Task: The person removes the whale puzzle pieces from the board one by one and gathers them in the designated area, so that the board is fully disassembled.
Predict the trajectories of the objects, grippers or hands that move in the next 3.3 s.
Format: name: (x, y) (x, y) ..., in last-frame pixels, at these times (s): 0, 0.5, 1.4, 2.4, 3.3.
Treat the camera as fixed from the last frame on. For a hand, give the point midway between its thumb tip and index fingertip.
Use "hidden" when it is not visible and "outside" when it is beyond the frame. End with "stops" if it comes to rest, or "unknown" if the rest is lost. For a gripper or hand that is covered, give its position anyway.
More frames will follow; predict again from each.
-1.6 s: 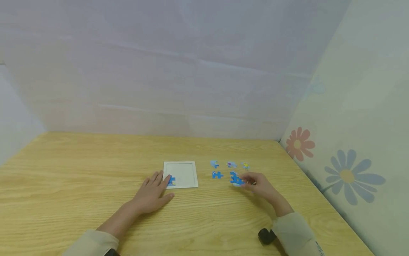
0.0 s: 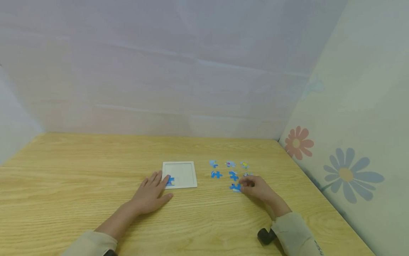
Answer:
right hand: (235, 186) (231, 179) (183, 176) (169, 182) unknown

